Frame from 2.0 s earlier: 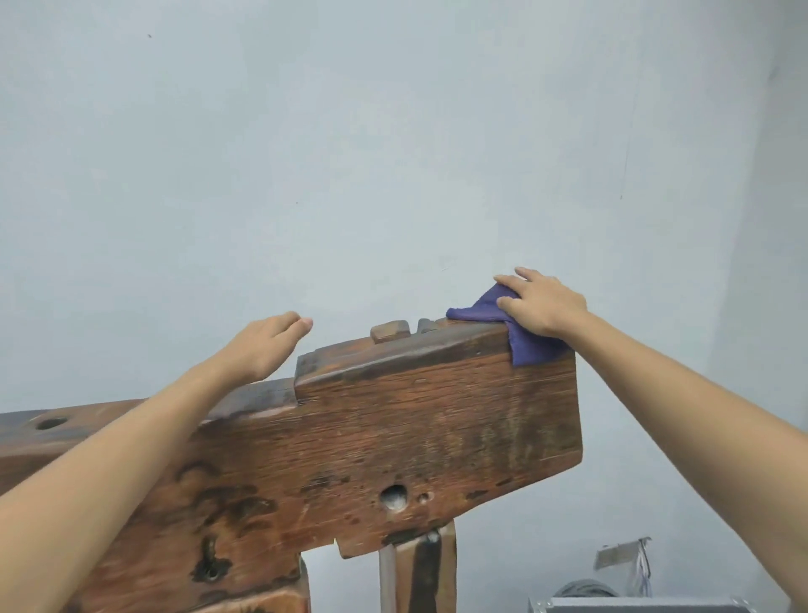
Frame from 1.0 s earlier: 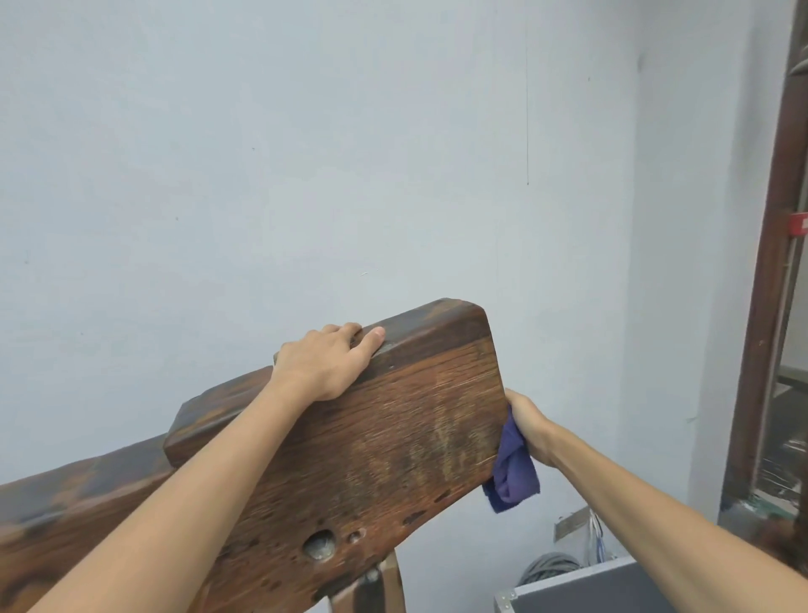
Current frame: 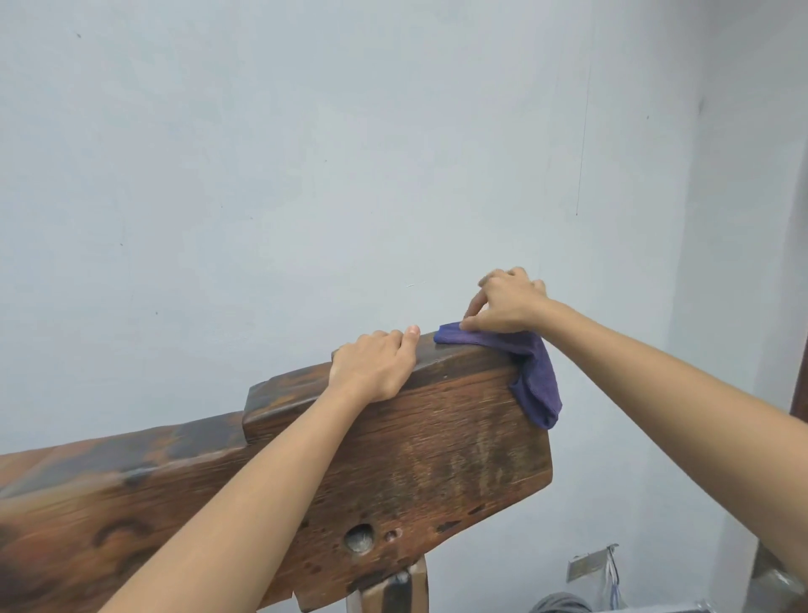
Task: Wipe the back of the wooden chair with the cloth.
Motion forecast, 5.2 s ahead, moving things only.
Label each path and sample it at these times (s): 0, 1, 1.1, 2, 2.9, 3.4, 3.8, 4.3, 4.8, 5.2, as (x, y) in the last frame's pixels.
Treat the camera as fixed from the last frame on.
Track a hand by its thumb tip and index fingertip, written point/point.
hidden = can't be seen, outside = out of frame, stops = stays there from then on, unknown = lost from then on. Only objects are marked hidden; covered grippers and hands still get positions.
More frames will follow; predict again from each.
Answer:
purple cloth: (524, 360) (503, 454) (507, 456) (432, 539) (500, 439) (393, 466) (516, 431) (343, 561) (387, 511) outside
left hand: (402, 327)/(400, 344) (303, 378)/(316, 352) (222, 387)/(236, 370) (210, 416)/(198, 427) (213, 419)/(199, 426) (213, 421)/(201, 426) (210, 421)/(193, 433) (210, 421)/(189, 433) (217, 422)/(183, 439) (217, 423)/(188, 437)
right hand: (466, 327)/(471, 325) (492, 466)/(499, 430) (499, 470)/(509, 439) (418, 579)/(386, 550) (485, 448)/(493, 426) (379, 494)/(343, 474) (503, 426)/(528, 401) (299, 529)/(334, 501) (402, 476)/(423, 445) outside

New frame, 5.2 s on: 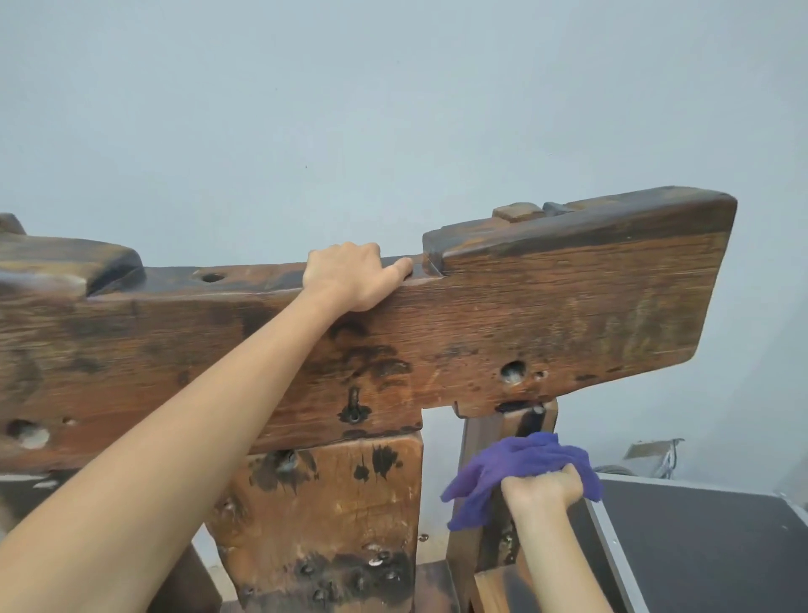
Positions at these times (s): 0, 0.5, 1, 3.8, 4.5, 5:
purple cloth: (515, 470) (420, 455) (431, 459) (414, 290) (400, 260) (320, 267)
left hand: (404, 260)/(370, 272) (406, 261)/(369, 273) (410, 262)/(366, 277) outside outside outside
right hand: (512, 454)/(521, 452) (476, 400)/(456, 383) (469, 424)/(443, 409) (341, 252)/(376, 260) (321, 261)/(314, 281) (276, 247)/(297, 263)

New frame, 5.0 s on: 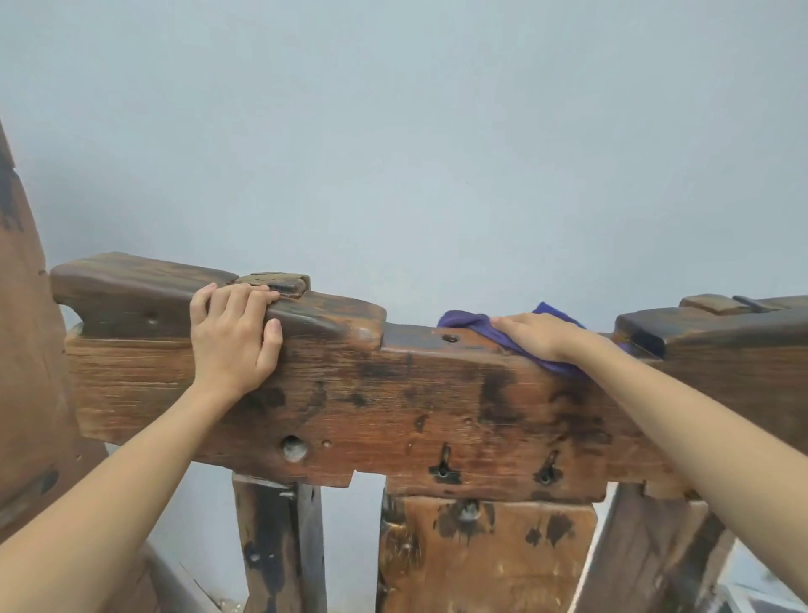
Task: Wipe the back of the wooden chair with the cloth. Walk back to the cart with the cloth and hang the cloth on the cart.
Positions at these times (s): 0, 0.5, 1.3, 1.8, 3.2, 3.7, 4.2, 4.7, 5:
purple cloth: (524, 336) (590, 329) outside (743, 299) (180, 265) (203, 257) (393, 424) outside outside
left hand: (268, 315)/(265, 298) (540, 328)/(522, 340) (527, 329)/(490, 346) (531, 327)/(494, 345) (58, 301)/(66, 301) (59, 299)/(63, 302) (367, 472)/(367, 444) outside outside
right hand: (494, 317)/(493, 329) (581, 334)/(575, 343) outside (737, 276)/(712, 288) (95, 251)/(142, 285) (204, 260)/(217, 265) (402, 445)/(421, 377) outside outside

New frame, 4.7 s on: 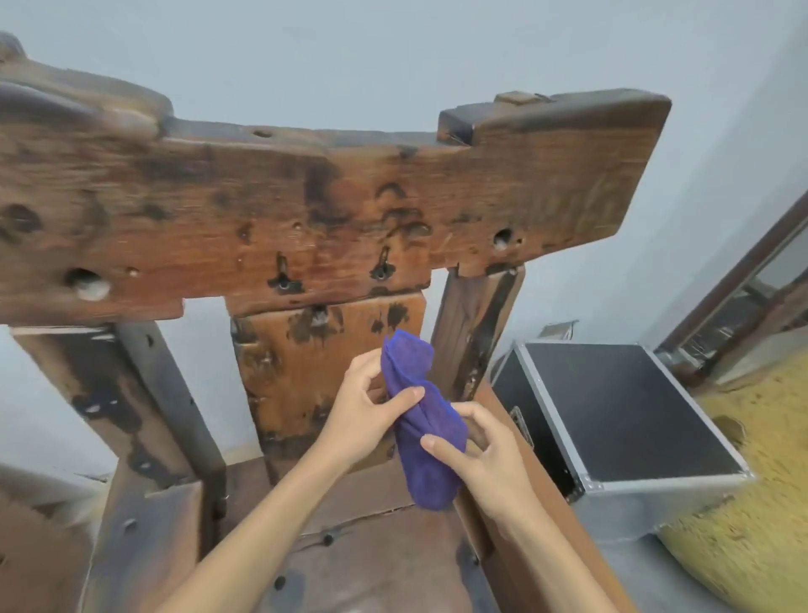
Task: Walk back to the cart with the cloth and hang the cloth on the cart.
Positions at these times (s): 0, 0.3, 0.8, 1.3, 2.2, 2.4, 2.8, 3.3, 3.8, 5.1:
purple cloth: (423, 420) (514, 479) outside outside outside outside outside outside outside hidden
left hand: (417, 392)/(410, 360) (513, 455)/(510, 430) (786, 603)/outside outside outside outside outside outside outside outside
right hand: (427, 442)/(438, 420) (539, 484)/(546, 472) outside outside outside outside outside outside outside unknown

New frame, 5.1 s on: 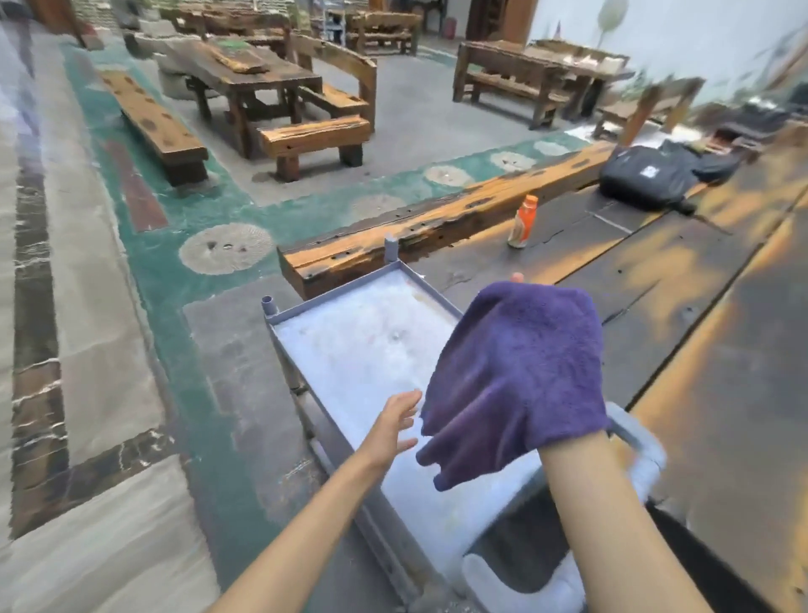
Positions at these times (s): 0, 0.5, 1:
purple cloth: hidden (686, 502) (608, 549)
left hand: (422, 397)/(429, 402) (546, 430)/(552, 413) (540, 476)/(561, 470)

